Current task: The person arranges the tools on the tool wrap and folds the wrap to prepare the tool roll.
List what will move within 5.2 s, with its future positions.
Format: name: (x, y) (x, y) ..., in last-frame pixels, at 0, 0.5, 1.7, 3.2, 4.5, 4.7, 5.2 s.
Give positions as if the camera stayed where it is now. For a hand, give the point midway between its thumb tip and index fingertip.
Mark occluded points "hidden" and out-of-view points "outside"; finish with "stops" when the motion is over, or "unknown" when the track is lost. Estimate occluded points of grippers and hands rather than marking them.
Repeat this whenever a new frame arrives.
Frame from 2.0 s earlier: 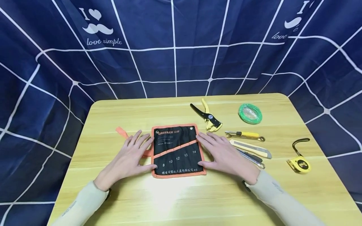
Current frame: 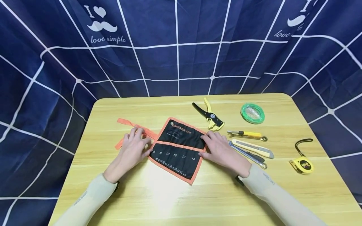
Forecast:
left hand: (155, 149) (156, 151) (164, 147) (165, 153) stops
right hand: (206, 146) (207, 145) (209, 147) (206, 146) (258, 146) (268, 147) (269, 151)

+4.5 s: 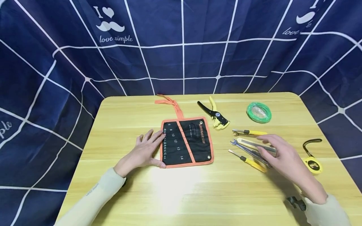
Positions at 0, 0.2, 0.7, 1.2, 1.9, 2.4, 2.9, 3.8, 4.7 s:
pale yellow utility knife: (255, 146) (255, 146) (255, 146) (258, 147) (259, 148) (260, 149) (258, 149) (236, 153) (222, 158)
right hand: (264, 145) (274, 146) (276, 150) (276, 152) (276, 153) (280, 156) (277, 156) (253, 157) (237, 160)

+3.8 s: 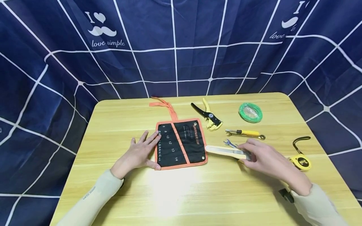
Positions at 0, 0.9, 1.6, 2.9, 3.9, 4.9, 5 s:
pale yellow utility knife: (228, 152) (215, 157) (208, 159) (198, 159) (194, 159) stops
right hand: (245, 156) (230, 159) (225, 161) (214, 160) (205, 160) (199, 162) (199, 161)

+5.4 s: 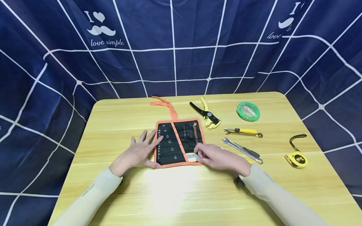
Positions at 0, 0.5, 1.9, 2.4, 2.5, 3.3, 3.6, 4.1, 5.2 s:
right hand: (202, 158) (204, 160) (241, 154) (254, 155) (255, 156) (257, 160) (257, 160) (257, 161) (254, 156)

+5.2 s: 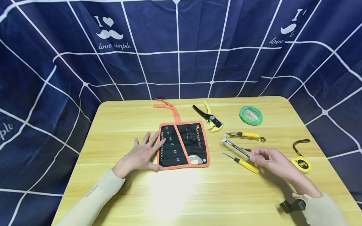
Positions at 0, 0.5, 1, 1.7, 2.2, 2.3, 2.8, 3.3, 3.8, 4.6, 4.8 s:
silver combination wrench: (240, 149) (232, 149) (221, 148) (208, 150) (204, 151) (204, 151) (202, 151) (201, 151) (197, 150) stops
right hand: (257, 159) (249, 158) (240, 156) (228, 155) (224, 156) (224, 155) (222, 154) (222, 154) (216, 151) (209, 149) (208, 150)

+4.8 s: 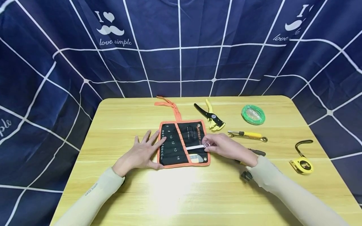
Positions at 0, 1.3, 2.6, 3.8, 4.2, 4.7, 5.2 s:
right hand: (209, 149) (204, 149) (241, 140) (269, 141) (270, 141) (269, 141) (268, 144)

